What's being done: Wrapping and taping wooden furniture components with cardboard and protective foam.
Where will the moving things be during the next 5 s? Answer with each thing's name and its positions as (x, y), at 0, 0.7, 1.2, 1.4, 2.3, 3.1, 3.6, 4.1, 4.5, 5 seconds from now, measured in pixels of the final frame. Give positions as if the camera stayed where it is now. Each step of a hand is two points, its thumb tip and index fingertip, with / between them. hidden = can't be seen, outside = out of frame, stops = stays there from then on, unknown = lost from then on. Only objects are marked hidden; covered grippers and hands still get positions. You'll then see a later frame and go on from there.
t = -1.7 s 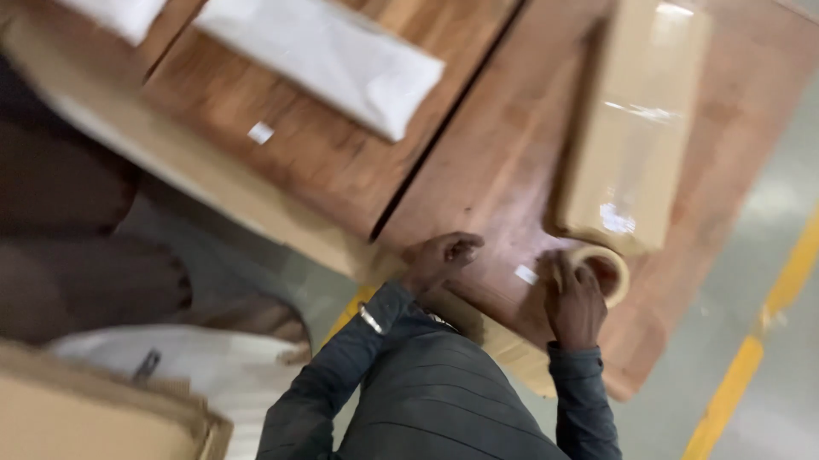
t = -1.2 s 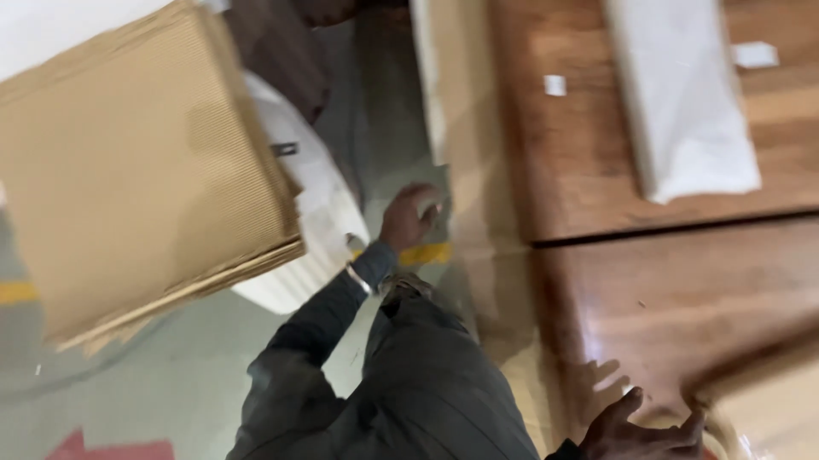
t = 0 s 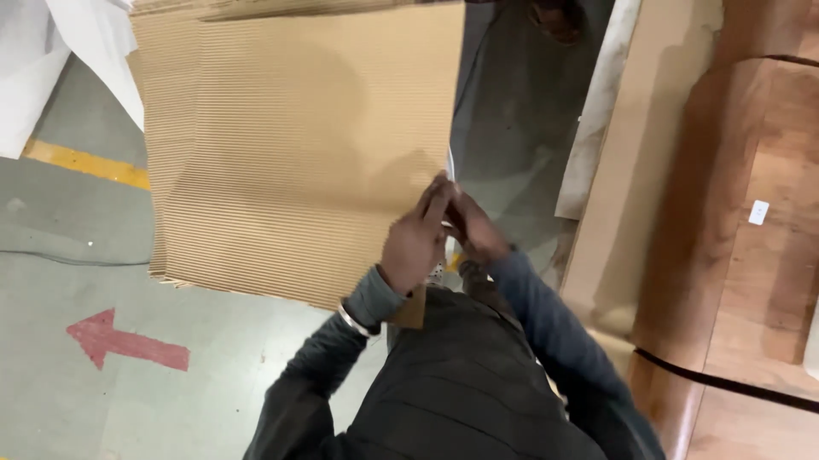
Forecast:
corrugated cardboard sheet: (314, 160) (676, 150) outside outside outside outside outside outside outside outside
white foam-wrapped wooden panel: outside outside hidden hidden (785, 269) (776, 235) outside (797, 290) (806, 297) (785, 299)
left hand: (437, 230)/(449, 189) (511, 147)/(479, 92) (684, 186)/(670, 158) (780, 210)/(751, 219) outside outside (689, 215)/(677, 222) (671, 208)/(645, 215) (786, 171)/(775, 173) (776, 190)/(769, 182)
right hand: (457, 189)/(436, 185) (792, 285)/(801, 274) outside outside (748, 294)/(774, 291) (672, 299)/(659, 323) (807, 316)/(818, 349) (723, 295)/(738, 311) (755, 366)/(778, 387) (746, 374)/(773, 412)

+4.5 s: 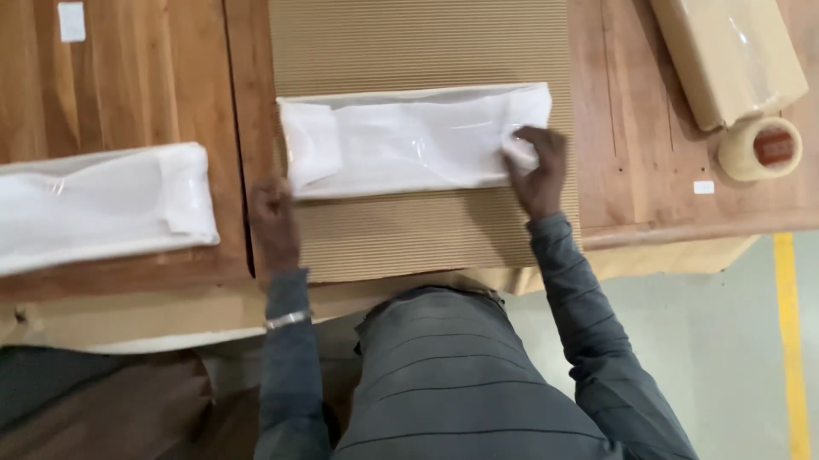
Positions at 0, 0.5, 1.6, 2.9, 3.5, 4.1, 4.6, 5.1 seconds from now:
white foam-wrapped wooden panel: (416, 141) (413, 135) (414, 122) (425, 111) (432, 112) (431, 111) (432, 107) (436, 117)
left hand: (286, 182)/(280, 171) (304, 175)/(288, 167) (328, 170)/(291, 153) (346, 182)/(299, 156) (349, 182)/(300, 152) (347, 180)/(299, 152) (352, 170)/(305, 138) (344, 168)/(301, 133)
right hand: (496, 156)/(512, 138) (502, 152)/(525, 118) (540, 118)/(540, 107) (537, 111)/(546, 96) (536, 119)/(544, 99) (531, 121)/(542, 98) (547, 127)/(561, 113) (533, 167)/(560, 142)

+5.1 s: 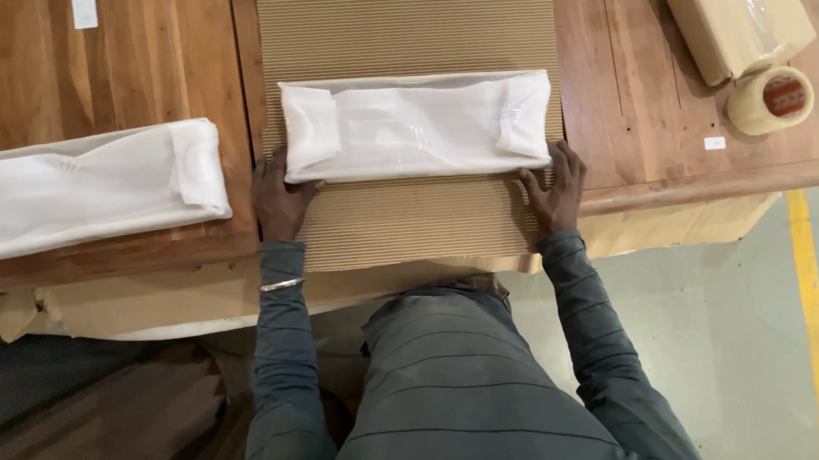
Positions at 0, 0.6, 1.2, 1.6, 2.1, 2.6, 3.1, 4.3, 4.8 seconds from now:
corrugated cardboard sheet: (412, 109) (412, 109) (412, 109) (412, 109) (412, 109) (412, 109) (412, 109) (409, 83) (401, 85)
left hand: (326, 182)/(283, 149) (322, 187)/(282, 159) (321, 201)/(285, 178) (324, 204)/(285, 178) (328, 204)/(286, 182) (327, 203)/(286, 181) (327, 202)/(285, 179) (411, 198)/(388, 156) (424, 186)/(382, 142)
right hand: (519, 173)/(546, 145) (517, 173)/(545, 145) (520, 175)/(546, 145) (520, 174)/(546, 145) (519, 171)/(544, 144) (521, 175)/(545, 144) (514, 179)/(544, 139) (460, 121)/(472, 120) (430, 64)/(434, 30)

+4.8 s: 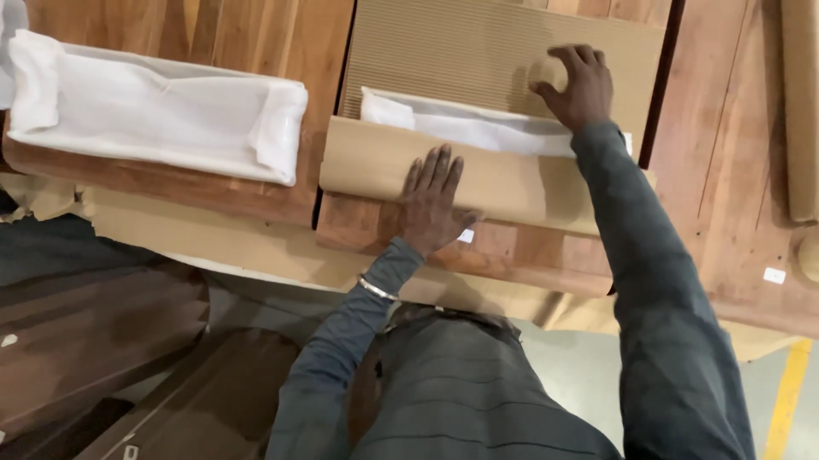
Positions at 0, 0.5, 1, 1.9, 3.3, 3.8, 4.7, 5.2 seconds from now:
roll of clear packing tape: (810, 256) (810, 256) (810, 256) outside (575, 135) (577, 164) (571, 163) (563, 177)
corrugated cardboard sheet: (499, 109) (509, 139) (506, 142) (551, 129) stops
left hand: (482, 215)/(457, 157) (485, 210)/(463, 153) (484, 198)/(454, 166) (519, 199)/(514, 153) (570, 107)/(562, 108) (566, 58)/(551, 62) (568, 77)/(555, 81) (540, 129)/(543, 114)
right hand: (535, 88)/(553, 55) (537, 55)/(532, 41) (510, 172)/(503, 150) outside (542, 154)/(564, 127) (537, 190)/(589, 151) (536, 180)/(584, 145) (571, 174)/(584, 154)

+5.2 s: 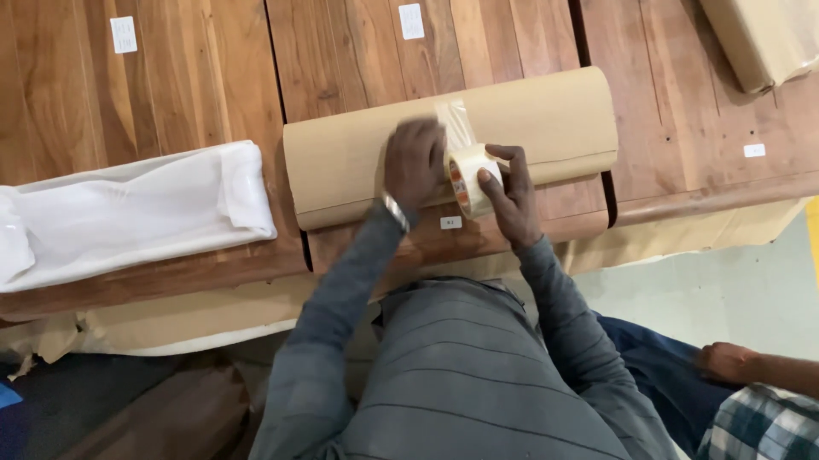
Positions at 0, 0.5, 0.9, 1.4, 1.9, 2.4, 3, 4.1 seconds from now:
roll of clear packing tape: (473, 180) (479, 221) (488, 232) (501, 235) (518, 231) (520, 229) (524, 218) (468, 102)
corrugated cardboard sheet: (450, 147) (450, 147) (450, 147) (450, 147) (450, 147) (450, 147) (463, 138) (427, 50)
left hand: (443, 140)/(441, 127) (460, 234)/(452, 200) (466, 228)/(456, 193) (472, 225)/(470, 188) (471, 220)/(476, 183) (367, 209)/(323, 198) (362, 217)/(344, 227) (408, 68)/(416, 37)
right hand: (484, 172)/(490, 149) (484, 196)/(475, 200) (481, 208)/(476, 213) (493, 207)/(490, 214) (499, 202)/(501, 211) (496, 195)/(495, 202) (501, 191)/(499, 194) (458, 90)/(454, 85)

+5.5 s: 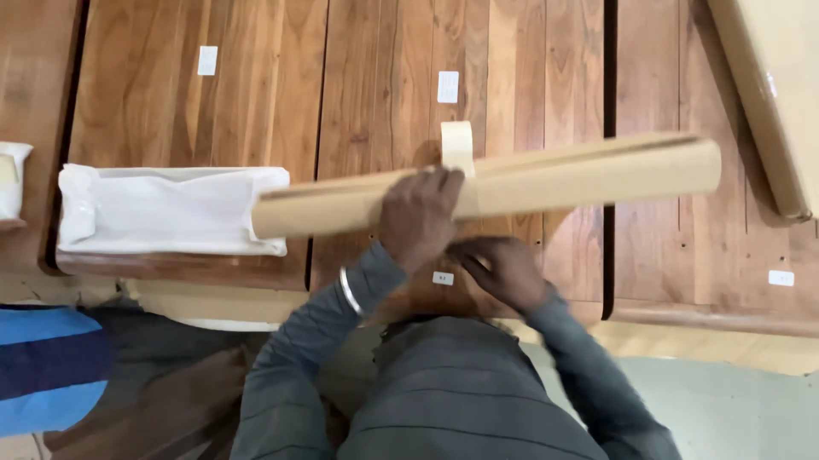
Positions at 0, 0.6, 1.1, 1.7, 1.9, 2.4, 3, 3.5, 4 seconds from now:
roll of clear packing tape: (457, 147) (454, 179) (441, 179) (422, 293) (420, 284) (440, 301) (444, 306) (481, 176) (496, 190)
corrugated cardboard sheet: (486, 185) (471, 233) (456, 234) (442, 233) (428, 235) (440, 216) (442, 204) (439, 218) (436, 235)
left hand: (471, 215)/(452, 187) (456, 243)/(459, 224) (444, 259)/(419, 214) (404, 248)/(411, 213) (390, 248)/(399, 221) (465, 246)/(464, 242) (473, 243)/(470, 242) (471, 247)/(471, 245) (463, 296)/(472, 272)
right hand: (460, 260)/(453, 249) (440, 170)/(442, 154) (444, 135)/(442, 127) (425, 295)/(433, 285) (427, 271)/(430, 261) (448, 263)/(457, 251) (424, 291)/(429, 286) (457, 186)/(447, 179) (457, 192)/(461, 200)

